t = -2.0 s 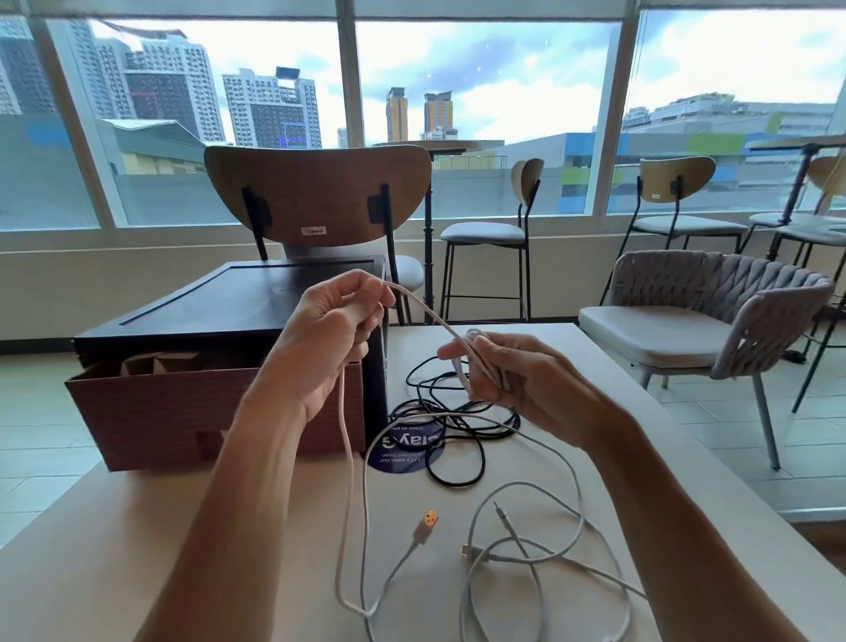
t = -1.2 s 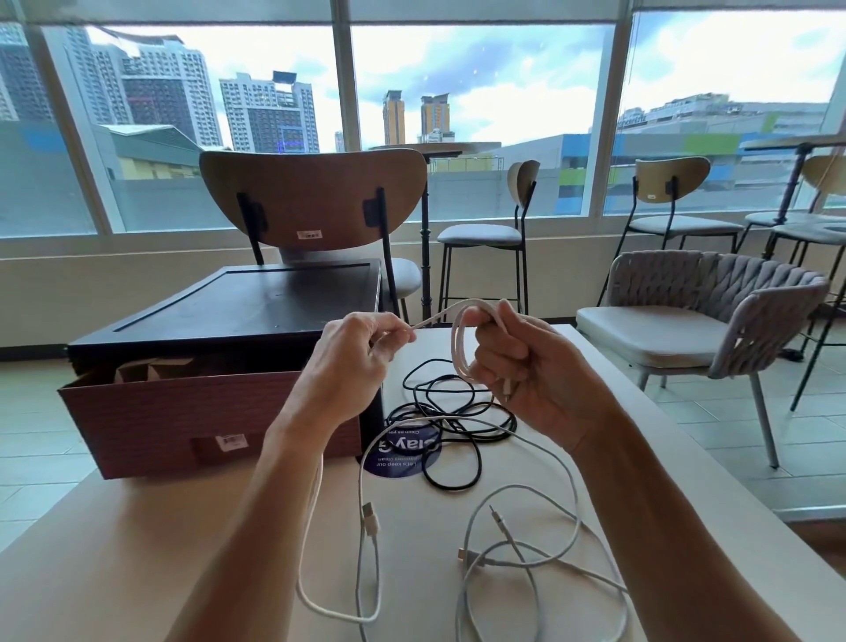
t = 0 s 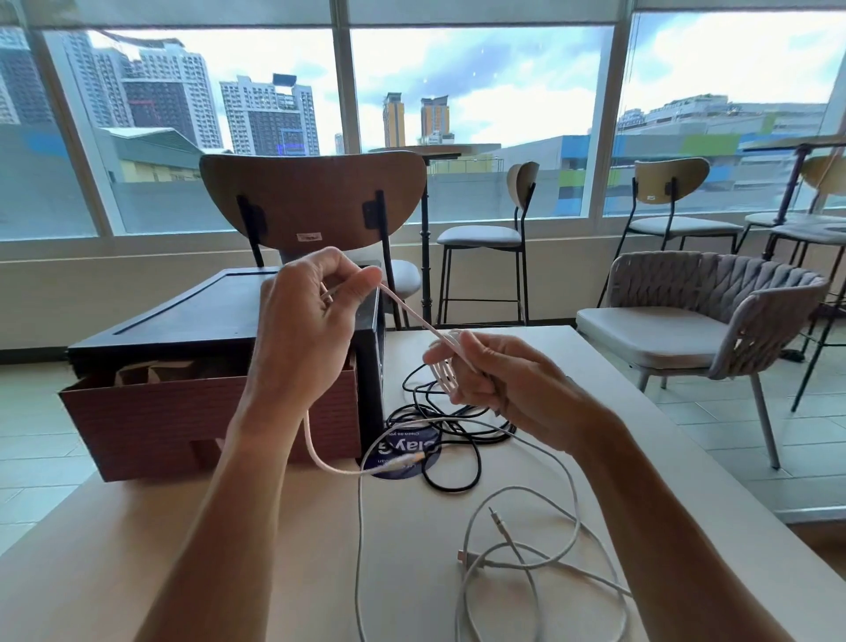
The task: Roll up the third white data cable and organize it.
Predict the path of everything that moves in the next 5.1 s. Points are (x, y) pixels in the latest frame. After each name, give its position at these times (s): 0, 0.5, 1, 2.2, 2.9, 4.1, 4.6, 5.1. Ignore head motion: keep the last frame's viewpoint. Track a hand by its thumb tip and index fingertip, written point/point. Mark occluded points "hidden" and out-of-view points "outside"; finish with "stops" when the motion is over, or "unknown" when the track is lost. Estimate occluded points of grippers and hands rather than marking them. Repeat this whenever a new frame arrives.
white data cable with orange USB plug: (446, 357) (482, 321) (497, 321) (479, 351) (451, 356) (443, 342) (490, 330) (560, 312)
left hand: (385, 266)/(375, 293) (343, 333)/(348, 358) (311, 338)/(321, 358) (409, 323)/(433, 328) (443, 358)/(465, 354) (469, 374)/(463, 367) (465, 378)/(481, 380) (467, 521)/(469, 531)
right hand: (457, 335)/(424, 362) (514, 295)/(495, 317) (540, 287)/(519, 310) (485, 310)/(466, 332) (464, 320)/(436, 342) (471, 318)/(456, 337) (520, 309)/(503, 321) (597, 294)/(584, 298)

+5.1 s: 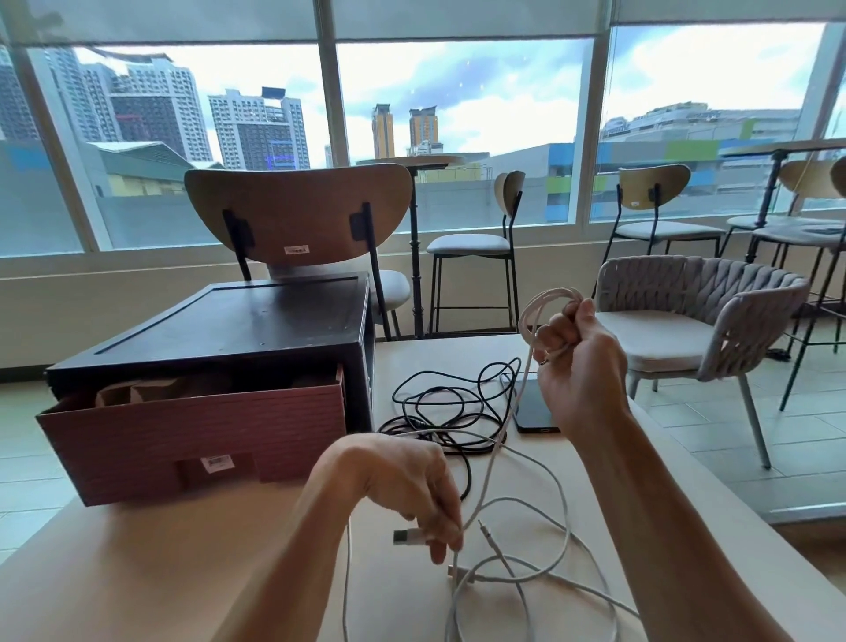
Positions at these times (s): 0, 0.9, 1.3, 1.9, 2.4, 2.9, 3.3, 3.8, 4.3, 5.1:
white data cable with orange USB plug: (542, 322) (444, 349) (427, 336) (401, 339) (372, 342) (391, 361) (415, 373) (433, 388) (427, 387) (442, 407)
left hand: (455, 536)/(457, 545) (441, 320)/(439, 304) (406, 314)/(419, 297) (375, 301)/(385, 301) (347, 310)/(357, 309) (369, 325)/(377, 326) (399, 332)/(409, 335) (437, 351)/(445, 357) (423, 346)/(431, 350) (444, 367)/(451, 371)
right hand: (579, 303)/(565, 307) (469, 307)/(439, 334) (447, 324)/(429, 308) (430, 357)/(420, 328) (499, 322)/(477, 298) (506, 300)/(474, 293) (486, 356)/(478, 378) (479, 376)/(473, 379) (471, 374)/(464, 372) (480, 384)/(471, 381)

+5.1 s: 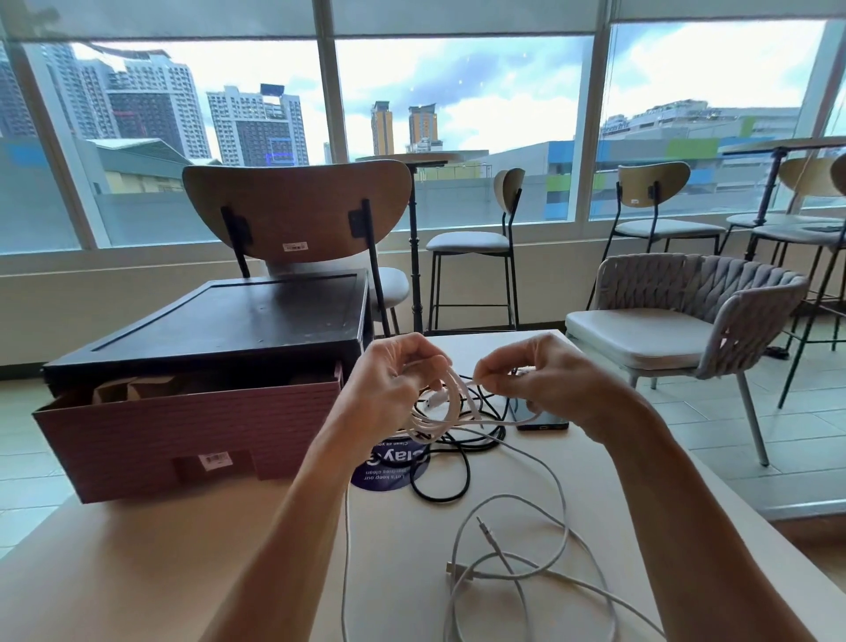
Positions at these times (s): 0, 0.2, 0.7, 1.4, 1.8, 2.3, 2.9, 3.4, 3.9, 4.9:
white data cable with orange USB plug: (442, 404) (443, 405) (441, 385) (443, 377) (446, 383) (470, 366) (481, 371) (477, 374) (464, 337) (455, 349)
left hand: (443, 364)/(450, 367) (448, 365)/(454, 373) (430, 342)/(441, 347) (434, 357)/(434, 341) (332, 314)/(332, 313) (360, 344)/(368, 340) (364, 341)/(368, 343) (333, 314)/(327, 304) (388, 329)/(398, 339) (449, 342)/(445, 329)
right hand: (479, 381)/(470, 377) (482, 382)/(474, 381) (447, 361)/(438, 373) (452, 368)/(448, 386) (458, 371)/(454, 394) (482, 348)/(468, 339) (494, 346)/(483, 361) (490, 346)/(476, 380) (481, 322)/(466, 337) (469, 327)/(444, 340)

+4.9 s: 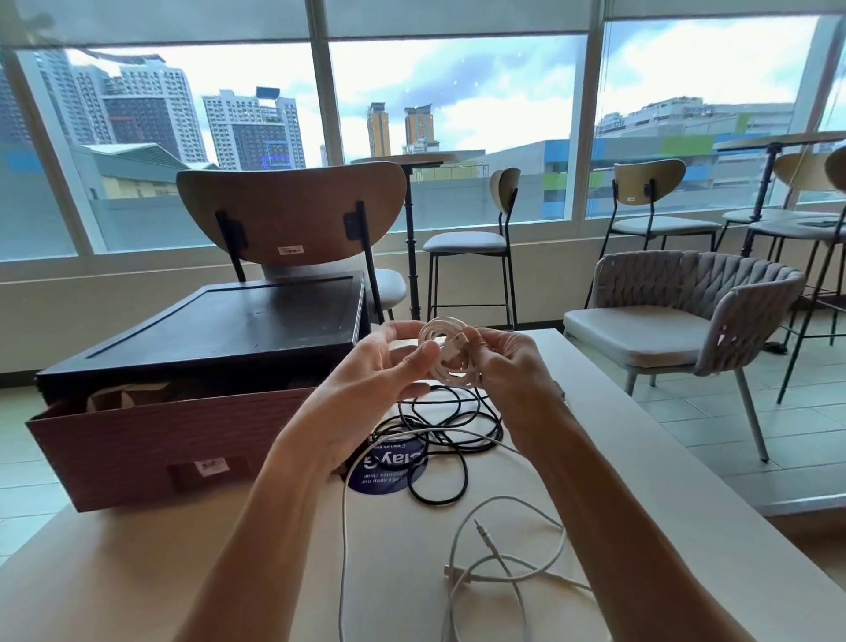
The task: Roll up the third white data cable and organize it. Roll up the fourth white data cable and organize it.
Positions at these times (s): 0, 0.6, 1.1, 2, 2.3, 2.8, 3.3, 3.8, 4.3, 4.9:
white data cable with orange USB plug: (449, 351) (429, 368) (406, 366) (395, 373) (402, 366) (419, 362) (423, 365) (328, 434) (251, 564) (233, 575)
left hand: (442, 344)/(439, 331) (408, 344)/(422, 337) (383, 342)/(395, 330) (374, 331)/(398, 340) (378, 320)/(404, 326) (406, 334)/(416, 329) (407, 344)/(413, 333) (330, 400)/(331, 402) (225, 550)/(227, 559) (369, 570)/(365, 563)
right hand: (463, 328)/(439, 342) (449, 354)/(423, 364) (434, 358)/(415, 333) (452, 353)/(450, 365) (447, 361)/(445, 354) (431, 351)/(432, 352) (436, 361)/(427, 345) (351, 411)/(346, 401) (309, 557)/(311, 550) (425, 560)/(417, 544)

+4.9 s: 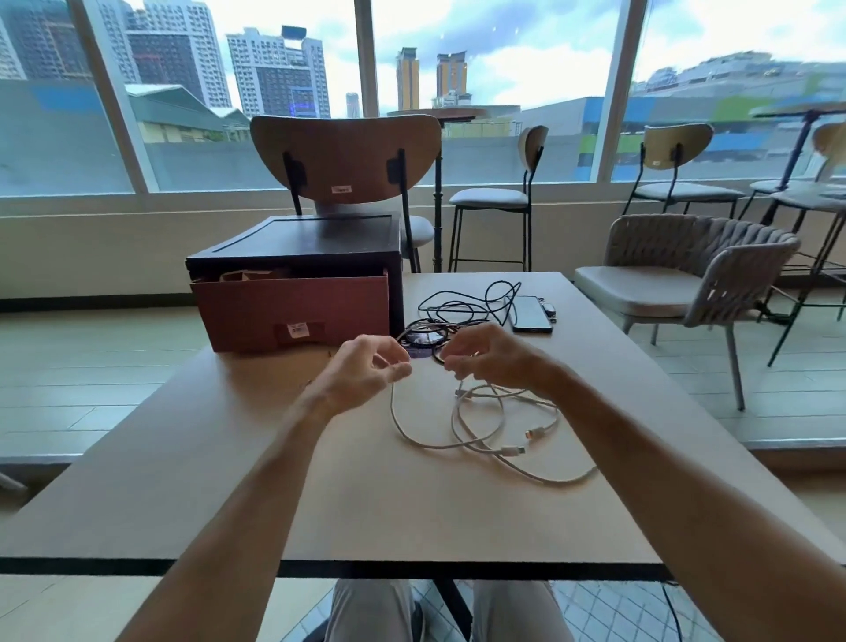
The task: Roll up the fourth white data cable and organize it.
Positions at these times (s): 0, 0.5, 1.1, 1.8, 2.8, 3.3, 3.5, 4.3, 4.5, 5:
white data cable: (443, 397) (460, 379) (461, 291) (468, 254) (478, 244) (492, 256) (485, 243) (463, 236) (477, 237) (496, 229)
left hand: (414, 368)/(411, 366) (451, 437)/(448, 432) (428, 279)/(431, 288) (436, 262)/(444, 259) (463, 260)/(469, 246) (483, 258)/(481, 265) (473, 233)/(471, 240) (439, 207)/(447, 207) (446, 225)/(457, 213) (457, 253)/(469, 233)
right hand: (447, 364)/(442, 360) (517, 421)/(498, 410) (491, 325)/(489, 337) (487, 267)/(476, 268) (518, 215)/(513, 210) (516, 225)/(499, 228) (503, 231)/(490, 238) (470, 232)/(458, 234) (478, 232)/(465, 230) (509, 211)/(503, 199)

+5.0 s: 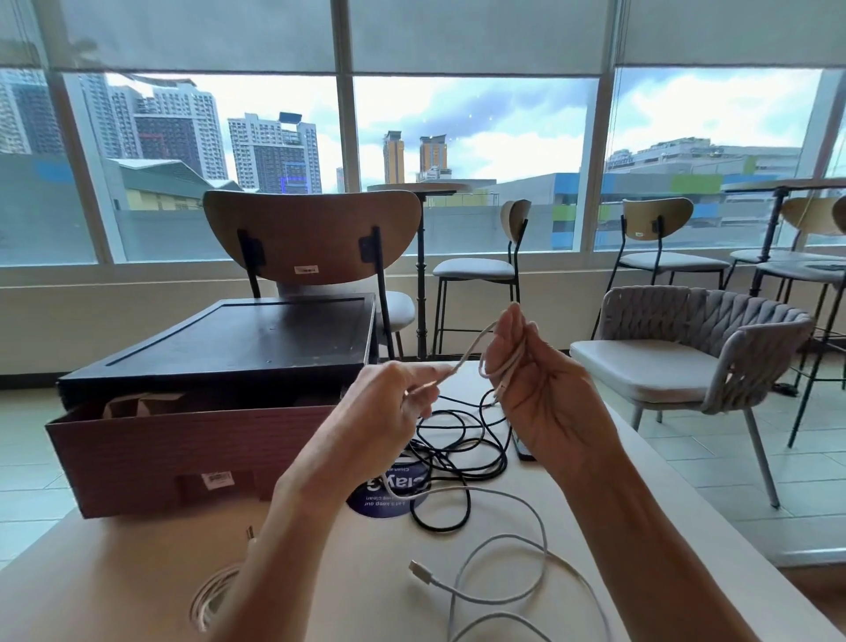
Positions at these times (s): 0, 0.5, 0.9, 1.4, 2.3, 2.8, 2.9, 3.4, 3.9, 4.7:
white data cable: (496, 351) (507, 381) (466, 395) (463, 381) (493, 337) (503, 330) (510, 328) (535, 348) (527, 353) (464, 384)
left hand: (439, 385)/(456, 352) (487, 423)/(490, 431) (452, 373)/(426, 376) (410, 315)/(403, 329) (359, 308)/(360, 298) (390, 346)/(396, 332) (399, 348)/(407, 334) (495, 418)/(503, 413) (449, 408)/(483, 412) (420, 331)/(402, 331)
right hand: (514, 326)/(506, 311) (520, 339)/(499, 327) (461, 371)/(442, 386) (472, 366)/(453, 383) (517, 323)/(512, 325) (521, 327)/(503, 309) (529, 319)/(504, 299) (556, 323)/(534, 301) (544, 332)/(523, 313) (467, 372)/(434, 384)

